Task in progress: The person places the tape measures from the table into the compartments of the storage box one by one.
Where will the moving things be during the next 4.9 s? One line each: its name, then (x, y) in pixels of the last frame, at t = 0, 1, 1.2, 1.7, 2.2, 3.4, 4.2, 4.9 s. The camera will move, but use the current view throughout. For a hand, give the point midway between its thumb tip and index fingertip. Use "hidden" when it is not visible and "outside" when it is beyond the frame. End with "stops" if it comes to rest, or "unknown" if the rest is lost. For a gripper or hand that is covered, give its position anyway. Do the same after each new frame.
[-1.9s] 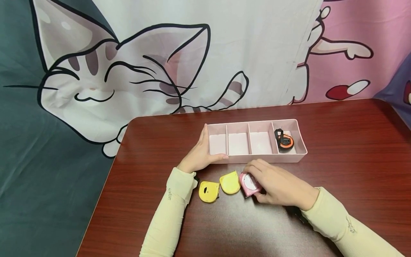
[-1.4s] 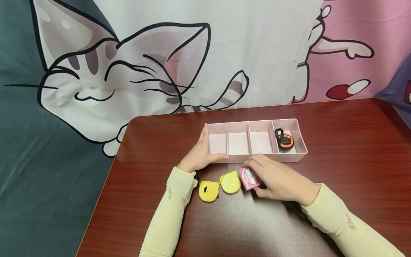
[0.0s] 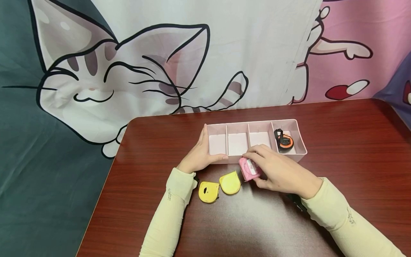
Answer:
pink tape measure: (250, 168) (254, 158) (254, 155) (256, 149) (257, 146) (260, 141) stops
right hand: (249, 168) (252, 158) (253, 155) (256, 148) (257, 146) (260, 140) stops

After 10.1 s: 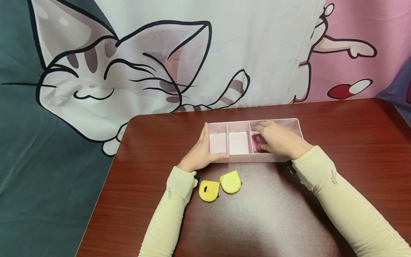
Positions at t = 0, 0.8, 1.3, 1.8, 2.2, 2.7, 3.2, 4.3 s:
right hand: (256, 136) (258, 133) (254, 136) (241, 147) (235, 157) (227, 168) (223, 176) (217, 195)

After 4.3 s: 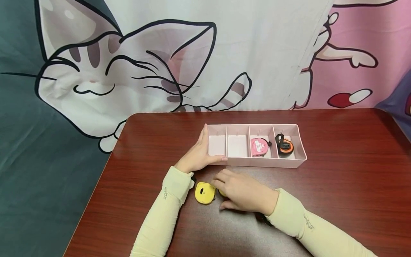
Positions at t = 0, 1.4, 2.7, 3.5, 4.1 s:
right hand: (214, 197) (213, 200) (225, 189) (228, 187) (227, 186)

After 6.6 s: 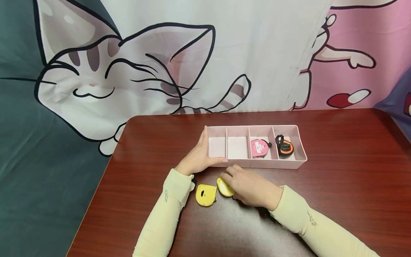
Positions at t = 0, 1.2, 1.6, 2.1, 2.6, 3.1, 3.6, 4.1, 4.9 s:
plain yellow tape measure: (226, 186) (225, 183) (225, 183) (225, 181) (227, 179) (228, 178) (227, 175) (228, 172) (231, 167)
right hand: (228, 187) (225, 184) (225, 184) (225, 182) (227, 180) (227, 179) (227, 177) (226, 174) (230, 169)

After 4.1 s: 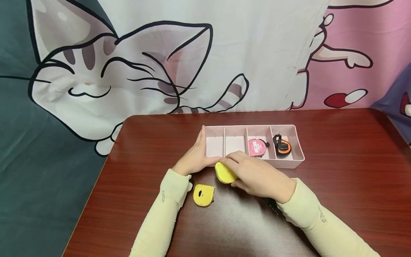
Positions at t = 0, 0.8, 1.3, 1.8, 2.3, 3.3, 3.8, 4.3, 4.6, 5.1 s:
plain yellow tape measure: (225, 172) (229, 167) (230, 163) (230, 158) (231, 156) (233, 150) (233, 147) (234, 145) stops
right hand: (224, 174) (228, 169) (228, 164) (229, 160) (229, 158) (232, 151) (232, 147) (233, 145) stops

